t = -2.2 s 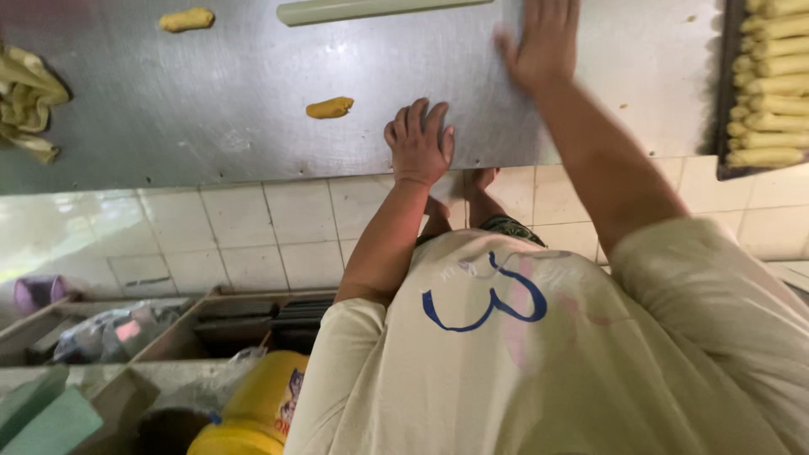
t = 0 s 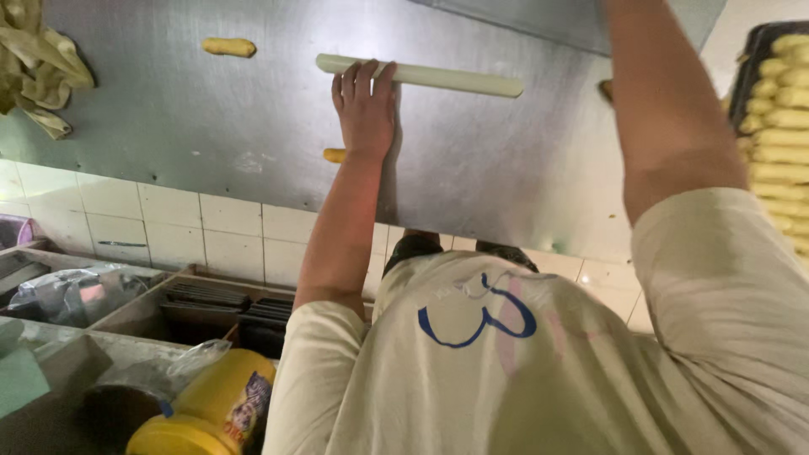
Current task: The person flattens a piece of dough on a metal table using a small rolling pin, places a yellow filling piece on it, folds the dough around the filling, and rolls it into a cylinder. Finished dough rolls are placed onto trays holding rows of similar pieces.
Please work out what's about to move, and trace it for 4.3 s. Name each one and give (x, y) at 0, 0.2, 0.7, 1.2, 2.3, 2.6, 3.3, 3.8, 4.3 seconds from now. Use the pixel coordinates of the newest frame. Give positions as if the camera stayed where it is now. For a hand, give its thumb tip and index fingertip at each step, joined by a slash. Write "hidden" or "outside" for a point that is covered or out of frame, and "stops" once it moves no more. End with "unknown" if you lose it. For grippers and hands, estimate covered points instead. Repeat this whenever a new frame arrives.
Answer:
pale plastic rolling pin: (420, 76) (420, 82) (504, 174) (525, 151) (475, 127) (475, 127) (475, 127) hidden hidden
pale yellow dough piece: hidden (590, 36) (528, 190) (528, 190) (528, 190) (528, 190) (520, 210) stops
short orange-yellow filling piece: (336, 155) (336, 155) (336, 155) (336, 155) (347, 164) (350, 164) (342, 161) stops
left hand: (391, 92)/(391, 62) (400, 92)/(400, 70) (489, 177)/(494, 158) (508, 134)/(507, 99) (354, 156)/(349, 139) (369, 160)/(363, 149) (484, 159)/(501, 142) (512, 156)/(516, 134) (489, 201)/(509, 183)
right hand: (606, 32)/(613, 30) (611, 67)/(615, 60) (558, 200)/(570, 187) (562, 146)/(568, 146) unknown

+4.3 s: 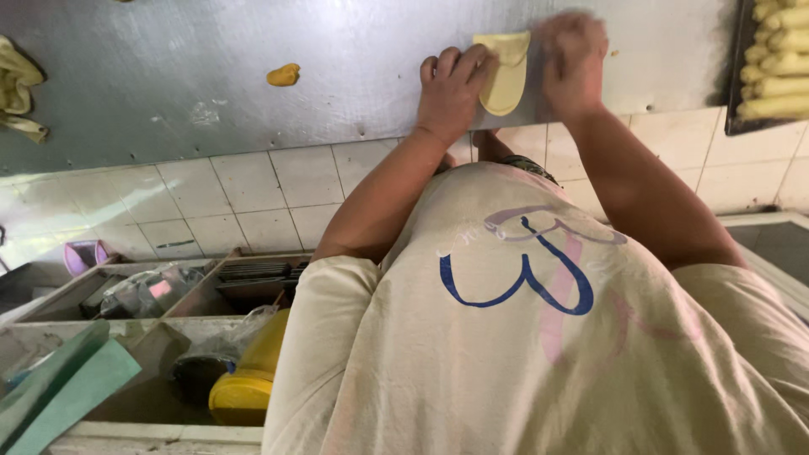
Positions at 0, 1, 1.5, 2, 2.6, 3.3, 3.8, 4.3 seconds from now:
pale yellow dough piece: (503, 71) (506, 67) (504, 80) (504, 71) (507, 98) (523, 92) (512, 44) outside
left hand: (475, 86)/(491, 55) (498, 72)/(508, 35) (495, 55)/(507, 41) (512, 60)/(495, 19) (493, 104)/(494, 88) (499, 110)/(495, 69) (423, 75)/(411, 50) (423, 74)/(412, 47)
right hand: (542, 67)/(534, 48) (531, 72)/(517, 52) (525, 53)/(524, 41) (510, 56)/(517, 31) (527, 96)/(535, 91) (537, 111)/(541, 79) (502, 7)/outside outside

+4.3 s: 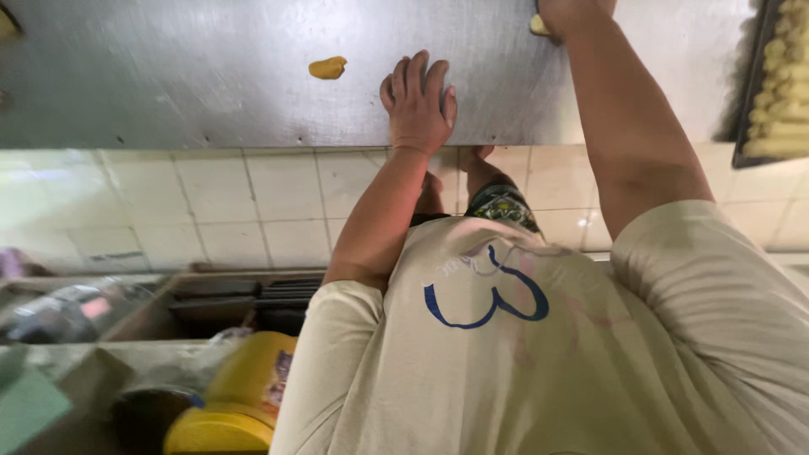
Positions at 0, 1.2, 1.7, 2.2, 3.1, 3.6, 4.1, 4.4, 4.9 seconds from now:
pale plastic rolling pin: hidden outside outside outside (536, 66) (542, 94) outside hidden hidden
short orange-yellow filling piece: (327, 68) (327, 68) (327, 68) (327, 68) (327, 68) (327, 68) (346, 66) (365, 69) (378, 57)
left hand: (449, 92)/(442, 65) (421, 91)/(416, 61) (393, 36)/outside (385, 2)/outside (506, 46)/(491, 18) (485, 120)/(490, 88) (360, 76)/(347, 55) (385, 81)/(376, 62) (392, 74)/(385, 44)

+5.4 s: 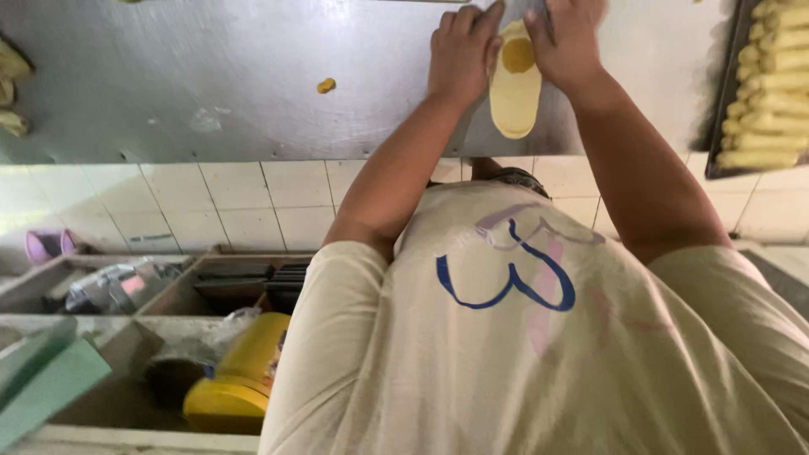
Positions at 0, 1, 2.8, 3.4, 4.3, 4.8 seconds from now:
pale yellow dough piece: (514, 81) (517, 89) (514, 97) (512, 114) (530, 123) (527, 123)
left hand: (493, 42)/(498, 15) (507, 93)/(523, 59) (505, 78)/(506, 51) (492, 112)/(494, 100) (454, 106)/(439, 72) (443, 97)/(431, 69)
right hand: (522, 32)/(530, 6) (547, 67)/(547, 65) unknown

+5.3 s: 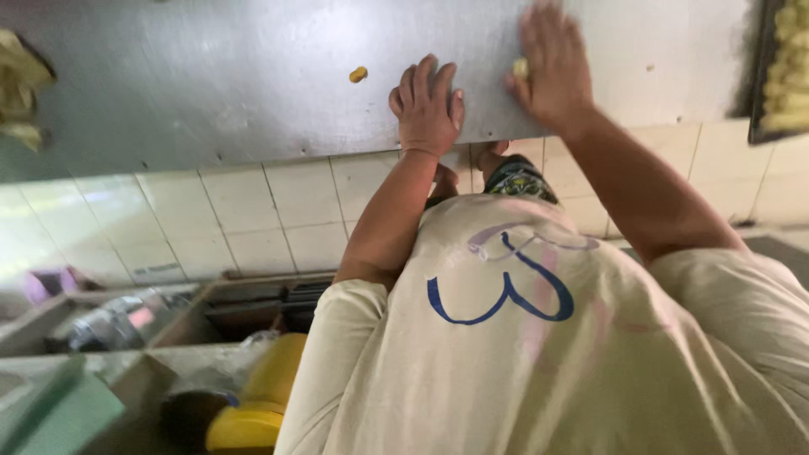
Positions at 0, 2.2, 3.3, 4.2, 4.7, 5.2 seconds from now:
pale plastic rolling pin: hidden (406, 11) (506, 104) hidden hidden hidden
pale yellow dough piece: hidden (554, 1) (547, 52) stops
long orange-yellow filling log: hidden outside hidden hidden outside (398, 39)
left hand: (457, 95)/(448, 68) (383, 6)/outside (489, 112)/(476, 67) (365, 130)/(370, 107) (555, 10)/outside (390, 47)/(378, 28)
right hand: (508, 68)/(526, 33) (582, 28)/(575, 22) (557, 105)/(569, 85) unknown

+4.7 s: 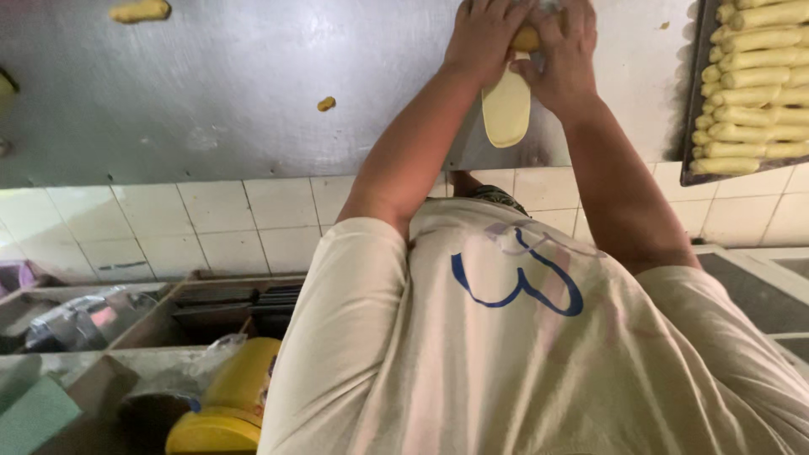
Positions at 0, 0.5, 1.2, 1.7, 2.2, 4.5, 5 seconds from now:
pale yellow dough piece: (507, 101) (507, 101) (507, 101) hidden hidden (510, 111) (512, 120)
long orange-yellow filling log: (525, 39) (367, 68) (320, 92) stops
left hand: (518, 46)/(532, 1) (360, 73)/(349, 54) (367, 91)/(357, 65) (463, 81)/(470, 69) unknown
right hand: (523, 66)/(531, 19) (406, 81)/(396, 46) (469, 68)/(467, 54) unknown

